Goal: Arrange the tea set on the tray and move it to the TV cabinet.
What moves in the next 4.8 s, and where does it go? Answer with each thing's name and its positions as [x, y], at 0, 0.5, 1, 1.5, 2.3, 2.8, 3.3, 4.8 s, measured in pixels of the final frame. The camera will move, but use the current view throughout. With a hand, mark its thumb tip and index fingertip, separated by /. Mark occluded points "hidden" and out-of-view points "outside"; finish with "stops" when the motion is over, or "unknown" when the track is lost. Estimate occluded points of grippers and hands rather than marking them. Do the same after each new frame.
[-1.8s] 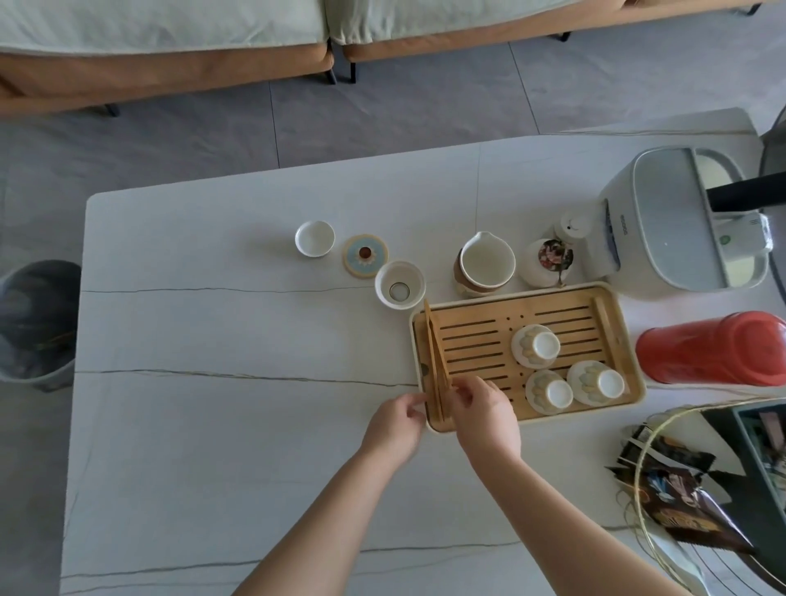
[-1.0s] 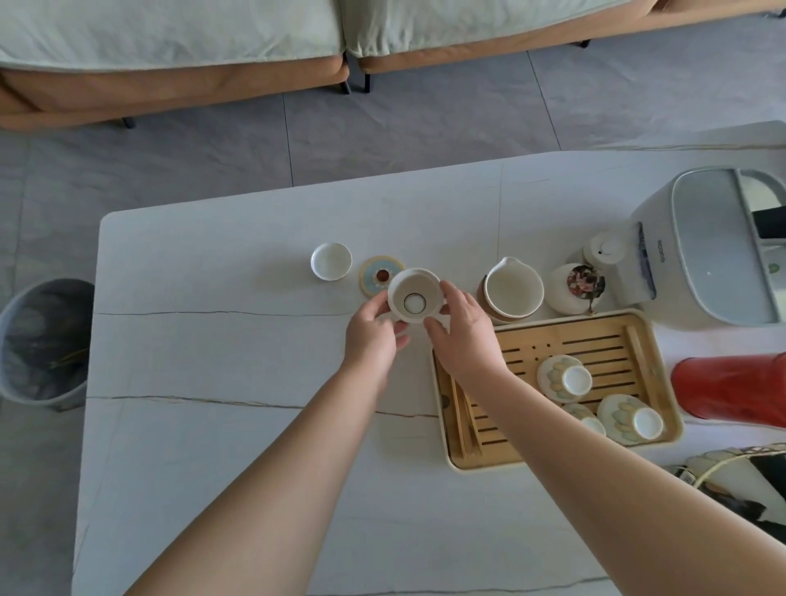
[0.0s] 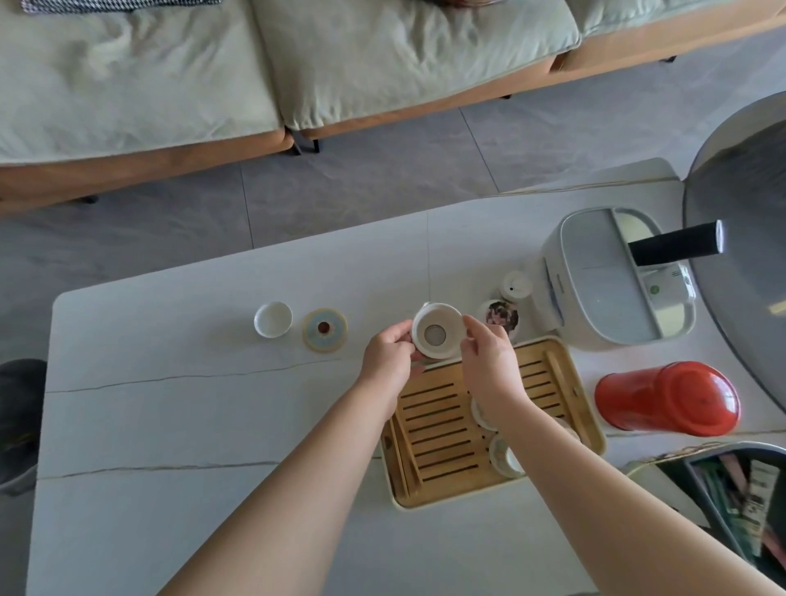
white ceramic tea strainer: [438, 331] [433, 330] [421, 332] [421, 332] [421, 332] [421, 332] hidden hidden
blue lid with brown knob: [324, 329] [324, 329] [324, 329] [320, 329] [343, 300] [436, 329] [430, 328] [440, 331]
white teacup: [273, 320] [273, 320] [273, 320] [275, 319] [279, 316] [323, 321] [379, 358] [547, 389]
left hand: [409, 343]/[419, 318] [415, 343]/[411, 316] [316, 326]/[306, 326] [294, 336]/[248, 302] [294, 324]/[265, 301] [339, 335]/[308, 300] [396, 374]/[362, 328] [549, 408]/[542, 351]
right hand: [470, 335]/[465, 310] [463, 342]/[455, 313] [355, 330]/[350, 295] [321, 326]/[322, 311] [345, 300]/[346, 290] [436, 328]/[441, 317] [434, 324]/[439, 316] [566, 418]/[567, 379]

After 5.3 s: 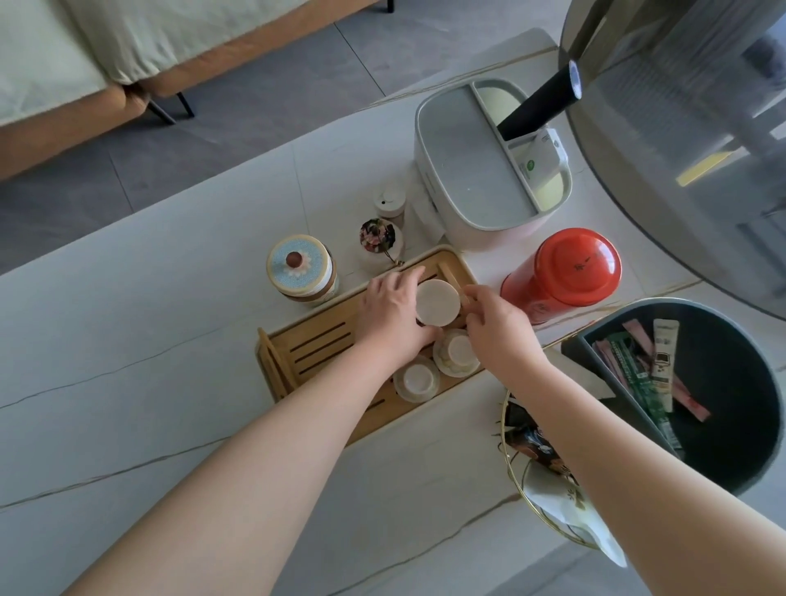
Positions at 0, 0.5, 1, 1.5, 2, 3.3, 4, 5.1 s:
blue lid with brown knob: [298, 264] [298, 264] [296, 266] [288, 302] [304, 332] stops
ceramic tea pitcher with brown sleeve: [309, 280] [309, 280] [304, 283] [300, 317] [315, 346] stops
white tea jar with floral lid: [379, 240] [379, 240] [379, 240] [379, 240] [379, 240] [366, 227] [329, 414] [344, 405]
left hand: [439, 324]/[418, 261] [292, 269]/[266, 230] [280, 273]/[276, 259] [275, 313]/[265, 292] [295, 341]/[279, 322] [331, 254]/[340, 218] [289, 453]/[292, 402] [290, 421]/[283, 392]
right hand: [477, 314]/[464, 286] [335, 286]/[344, 258] [309, 280]/[323, 254] [296, 304]/[315, 281] [317, 329]/[331, 306] [370, 258]/[384, 211] [327, 450]/[356, 385] [402, 378]/[411, 349]

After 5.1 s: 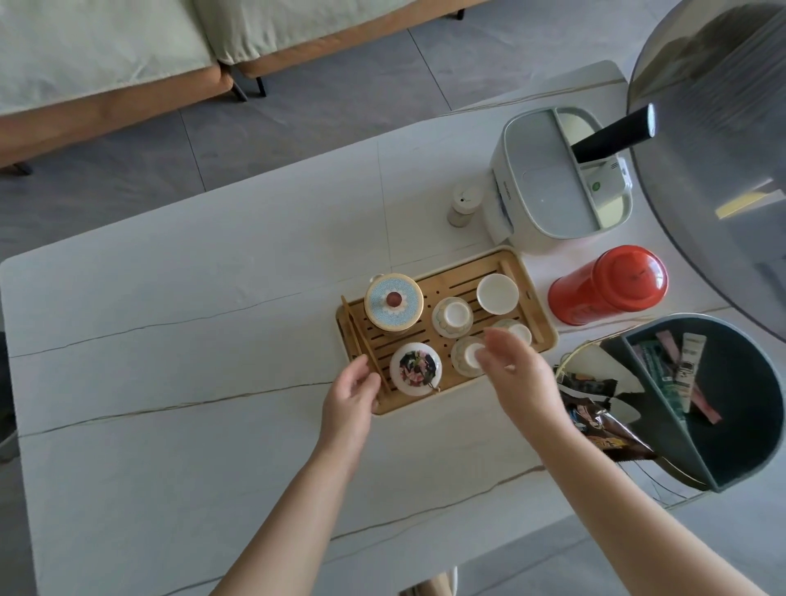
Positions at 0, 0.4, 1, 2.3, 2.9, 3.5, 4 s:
blue lid with brown knob: [394, 301] [394, 301] [350, 324] [281, 405] [268, 476] outside outside
white teacup: [497, 294] [497, 294] [461, 319] [400, 433] [429, 513] outside outside
ceramic tea pitcher with brown sleeve: [397, 315] [397, 315] [354, 336] [288, 415] [276, 482] outside outside
white tea jar with floral lid: [415, 369] [415, 369] [371, 392] [286, 476] [273, 565] outside outside
bamboo tea tongs: [362, 340] [362, 340] [318, 368] [240, 440] [216, 523] outside outside
bamboo tea tray: [446, 331] [446, 331] [410, 353] [342, 444] [349, 518] outside outside
left hand: [376, 373]/[366, 351] [382, 345]/[350, 328] [321, 364]/[302, 357] [239, 417]/[246, 406] [210, 478]/[230, 465] [319, 581]/[354, 562] outside
right hand: [476, 350]/[482, 328] [509, 295]/[532, 289] [488, 323]/[490, 332] [434, 450]/[450, 431] [472, 530]/[489, 499] outside outside

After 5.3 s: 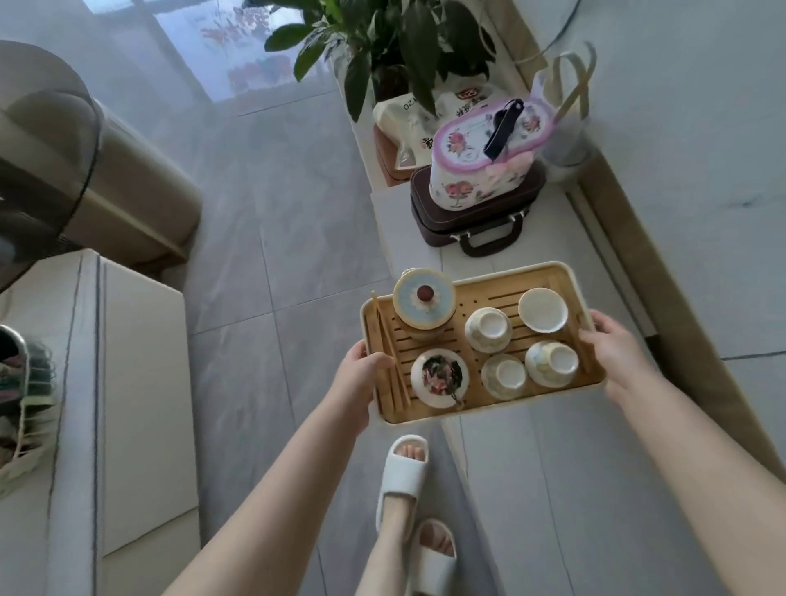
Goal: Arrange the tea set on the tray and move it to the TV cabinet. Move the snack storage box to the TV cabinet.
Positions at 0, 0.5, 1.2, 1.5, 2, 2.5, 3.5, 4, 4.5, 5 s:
blue lid with brown knob: [425, 297] [455, 277] [460, 279] [461, 278] [463, 272] stops
white teacup: [543, 310] [545, 282] stops
ceramic tea pitcher with brown sleeve: [424, 317] [453, 291] [457, 293] [458, 293] [458, 286] stops
white tea jar with floral lid: [440, 377] [466, 341] [470, 340] [471, 338] [471, 331] stops
bamboo tea tongs: [389, 351] [421, 322] [428, 320] stops
bamboo tea tray: [483, 343] [496, 317] [498, 318] [498, 315] [499, 303] stops
green and gold wire snack basket: [22, 406] [22, 406] [22, 406] [22, 406] [22, 406] [22, 406] [22, 406] [22, 406] [30, 404] [58, 397]
left hand: [389, 361]/[393, 341] [429, 325]/[428, 307] [433, 324]/[430, 305] [437, 324]/[434, 306] [454, 360]/[440, 350] [343, 466]/[344, 462] outside outside outside outside
right hand: [579, 330]/[579, 310] [571, 303]/[569, 286] [569, 305]/[565, 286] [569, 308]/[569, 288] [532, 344]/[535, 320] [377, 458]/[381, 431] outside outside/[26, 382] [35, 396]/[45, 374] [46, 413]/[72, 379]

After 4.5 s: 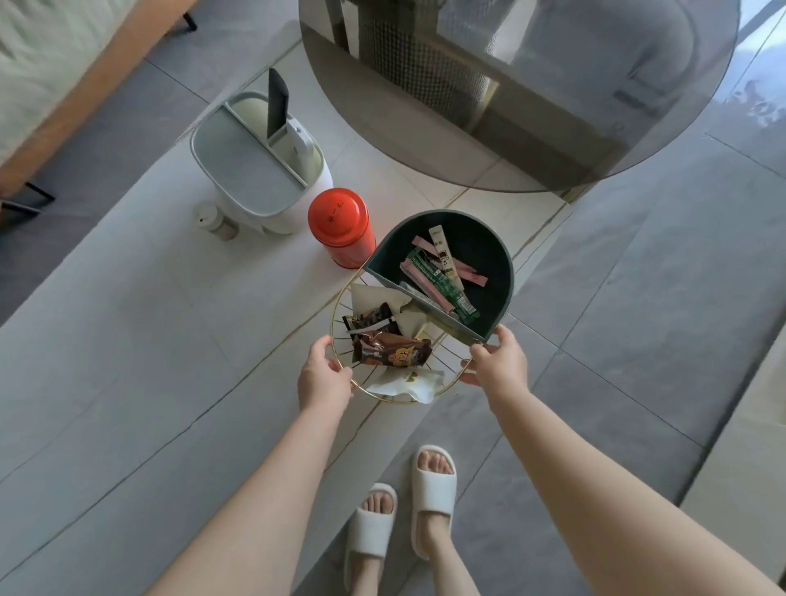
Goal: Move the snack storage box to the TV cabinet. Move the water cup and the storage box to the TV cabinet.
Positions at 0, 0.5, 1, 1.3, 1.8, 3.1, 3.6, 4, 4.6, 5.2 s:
green and gold wire snack basket: [422, 306] [480, 357] [697, 582] outside outside outside stops
left hand: [344, 368]/[327, 334] [378, 413]/[366, 361] outside/[600, 541] outside outside outside outside [353, 569]/[350, 556] [280, 420]/[282, 425] [231, 265]/[207, 260]
right hand: [478, 347]/[487, 323] [541, 436]/[562, 408] outside outside outside outside outside outside/[439, 572] [329, 409]/[345, 383] [312, 239]/[320, 194]

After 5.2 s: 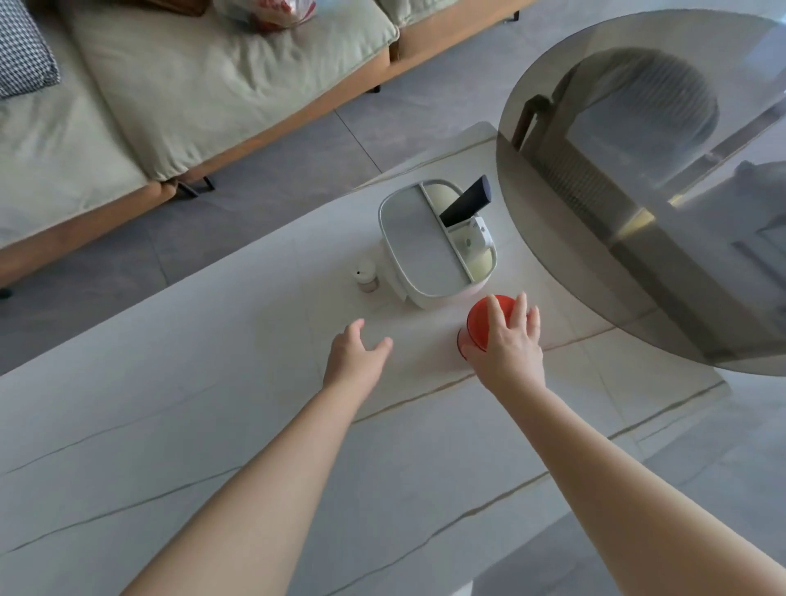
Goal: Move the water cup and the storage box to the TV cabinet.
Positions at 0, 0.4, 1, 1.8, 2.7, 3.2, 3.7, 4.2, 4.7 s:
red thermos bottle: [486, 326] [457, 336] [455, 334] outside outside hidden outside outside hidden
small white toothpick holder: [366, 276] [366, 276] [374, 292] [485, 540] outside outside outside outside outside
left hand: [386, 335]/[359, 317] [369, 282]/[347, 255] [382, 306]/[372, 281] [507, 582]/[485, 513] outside outside outside outside outside
right hand: [468, 337]/[489, 297] [435, 348]/[460, 303] [438, 349]/[458, 301] outside/[660, 588] unknown

